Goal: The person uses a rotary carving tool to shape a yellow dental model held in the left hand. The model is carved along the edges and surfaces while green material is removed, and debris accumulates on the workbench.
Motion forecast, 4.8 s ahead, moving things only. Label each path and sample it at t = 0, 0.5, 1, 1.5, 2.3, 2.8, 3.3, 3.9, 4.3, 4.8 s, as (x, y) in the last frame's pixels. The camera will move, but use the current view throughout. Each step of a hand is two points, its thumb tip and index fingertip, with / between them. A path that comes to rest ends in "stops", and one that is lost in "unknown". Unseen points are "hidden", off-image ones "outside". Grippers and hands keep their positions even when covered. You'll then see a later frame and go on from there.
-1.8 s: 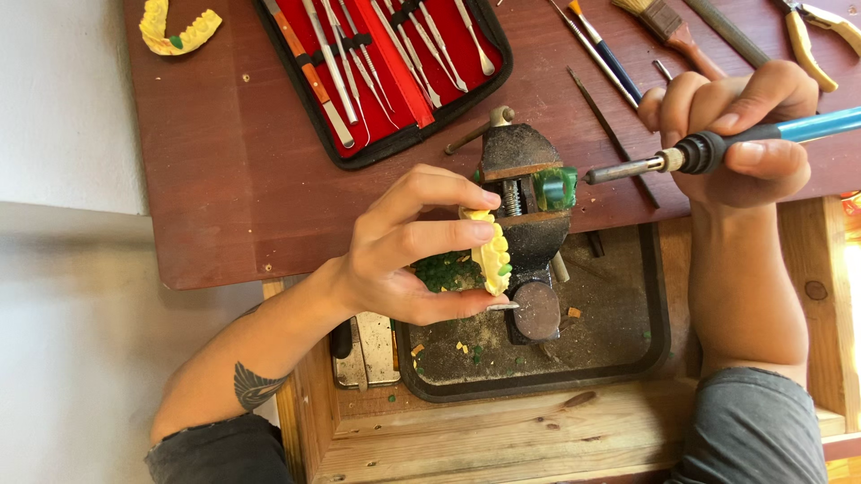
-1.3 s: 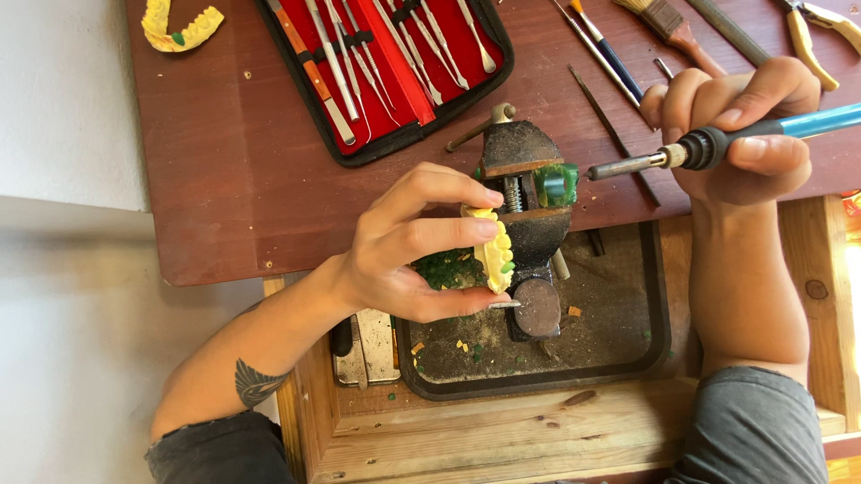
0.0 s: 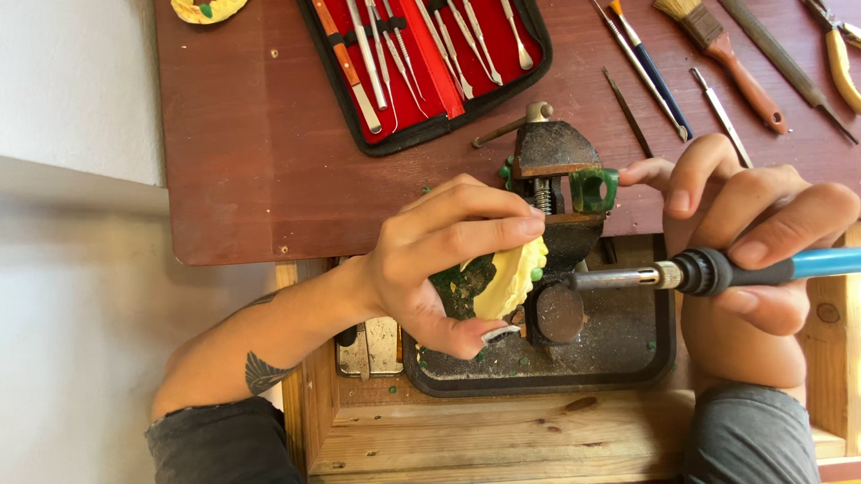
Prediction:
yellow dental model with green wax tooth: (515, 274) (519, 270) (519, 268) (518, 269) (517, 268) (517, 268) (517, 270) (516, 270) (521, 254) (534, 245)
blue-handled pen-shaped carving tool: (722, 272) (718, 269) (715, 266) (713, 266) (711, 265) (711, 263) (714, 262) (760, 239) (787, 162) (766, 167)
left hand: (496, 326)/(528, 232) (515, 329)/(525, 222) (515, 328)/(526, 220) (513, 325)/(525, 220) (513, 325)/(526, 220) (516, 325)/(525, 220) (516, 326)/(525, 222) (516, 328)/(521, 228) (531, 308)/(515, 225) (541, 279)/(529, 209)
right hand: (731, 298)/(756, 258) (729, 297)/(753, 265) (726, 294)/(752, 259) (726, 292)/(749, 260) (725, 292)/(747, 257) (721, 290)/(744, 255) (721, 289)/(746, 253) (775, 262)/(788, 226) (810, 168)/(808, 146) (792, 174)/(789, 142)

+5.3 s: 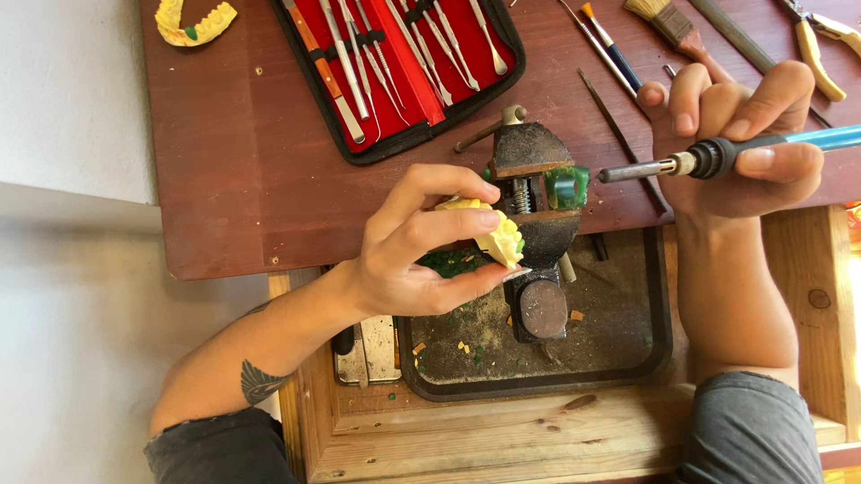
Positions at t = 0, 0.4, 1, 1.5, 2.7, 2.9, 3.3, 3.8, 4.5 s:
yellow dental model with green wax tooth: (498, 238) (499, 244) (502, 253) stops
blue-handled pen-shaped carving tool: (728, 156) (727, 156) (727, 155) (729, 155) (682, 242) stops
left hand: (515, 262)/(489, 220) (513, 275)/(490, 241) (508, 279)/(492, 240) (508, 280)/(493, 244) (510, 279)/(487, 241) stops
right hand: (751, 161)/(746, 132) (752, 161)/(748, 132) (753, 162)/(748, 133) (751, 163)/(746, 133) (699, 259)/(711, 229) stops

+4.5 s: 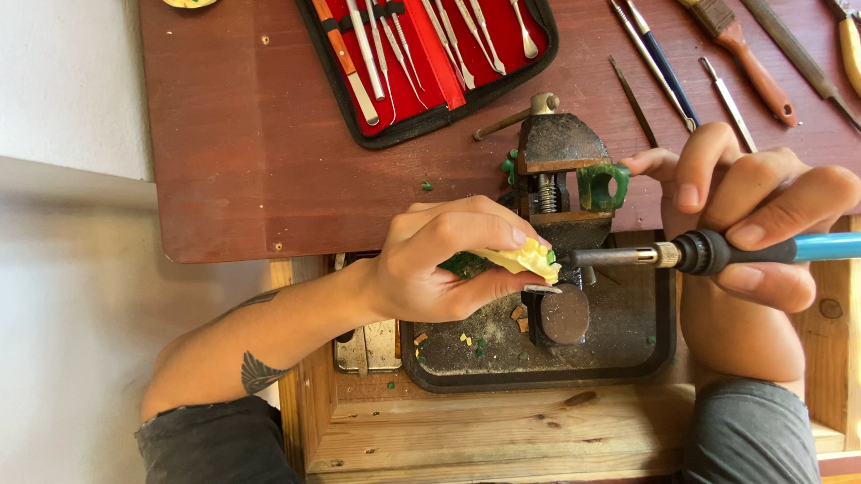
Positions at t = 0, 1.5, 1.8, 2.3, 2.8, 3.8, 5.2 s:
blue-handled pen-shaped carving tool: (720, 251) (720, 252) (724, 249) (721, 251) (725, 249) (776, 167) (772, 167)
left hand: (538, 284)/(518, 239) (536, 286)/(518, 241) (536, 286)/(518, 241) (535, 285)/(519, 239) (536, 285)/(519, 239) (507, 280)/(498, 251) (513, 287)/(495, 248)
right hand: (737, 270)/(755, 243) (736, 268)/(754, 241) (742, 267)/(760, 237) (739, 268)/(757, 237) (741, 267)/(759, 237) (801, 176)/(799, 144) (797, 172)/(795, 143)

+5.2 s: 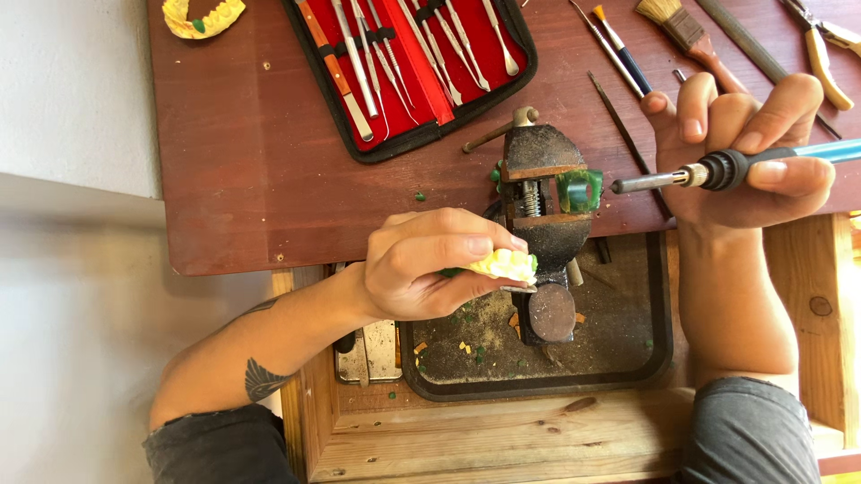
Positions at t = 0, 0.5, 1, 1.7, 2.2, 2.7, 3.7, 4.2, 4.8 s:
blue-handled pen-shaped carving tool: (739, 168) (739, 166) (724, 237) (692, 258) stops
left hand: (498, 286)/(479, 248) (497, 285)/(481, 246) (497, 292)/(477, 275) stops
right hand: (761, 172)/(758, 145) (759, 175)/(755, 148) (741, 258)/(749, 220) (706, 278)/(725, 249) stops

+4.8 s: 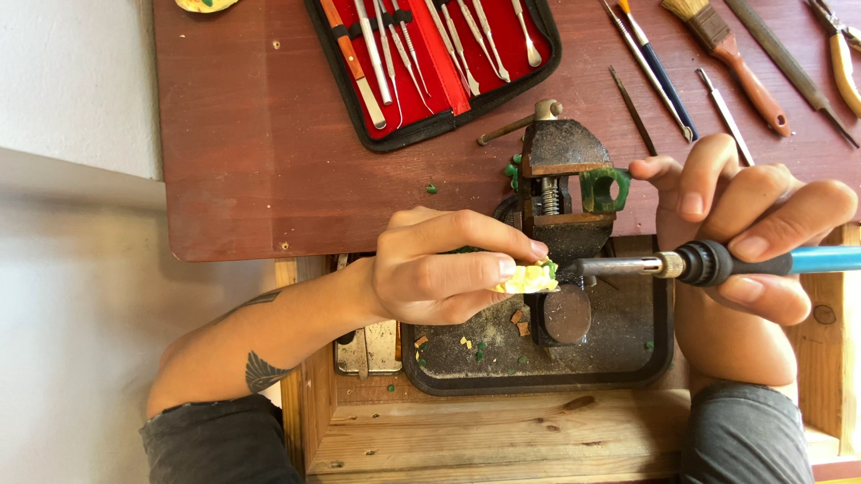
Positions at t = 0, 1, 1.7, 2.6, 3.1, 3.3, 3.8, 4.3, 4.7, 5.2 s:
yellow dental model with green wax tooth: (529, 278) (527, 277) (524, 273) (493, 245) (528, 262) stops
blue-handled pen-shaped carving tool: (722, 262) (724, 261) (739, 252) (784, 164) (770, 170) stops
left hand: (508, 288)/(506, 271) (504, 287)/(506, 271) (516, 288)/(509, 262) (499, 314)/(495, 204) (537, 318)/(544, 212) (531, 324)/(540, 209) stops
right hand: (735, 284)/(756, 253) (740, 282)/(758, 252) (761, 273)/(770, 241) (803, 171)/(799, 147) (795, 173)/(787, 150) stops

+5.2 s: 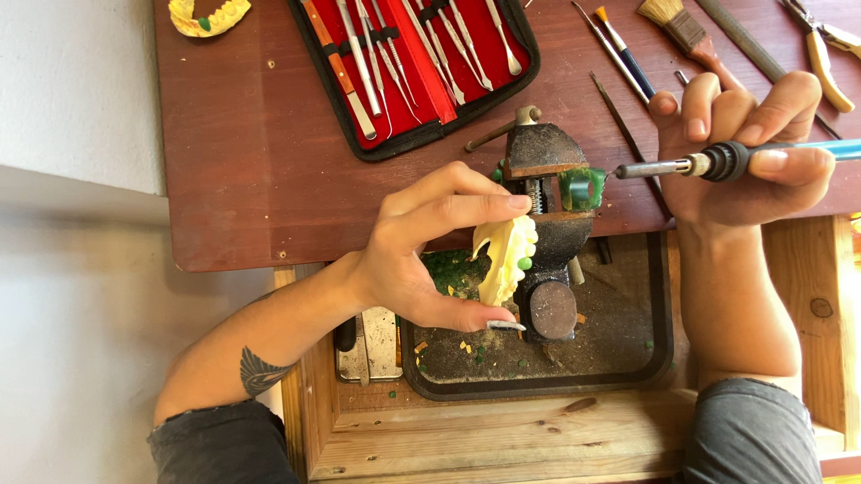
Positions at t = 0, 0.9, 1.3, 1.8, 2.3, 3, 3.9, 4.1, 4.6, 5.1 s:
blue-handled pen-shaped carving tool: (741, 160) (702, 258) (698, 262) (708, 263) (701, 261) stops
left hand: (512, 315)/(516, 205) (539, 340)/(502, 224) (541, 335)/(507, 229) (512, 332)/(521, 215) (513, 342)/(514, 214) (521, 355)/(505, 216) stops
right hand: (764, 162)/(755, 141) (725, 278)/(732, 241) (721, 282)/(724, 247) (712, 284)/(740, 259) (708, 284)/(733, 258) stops

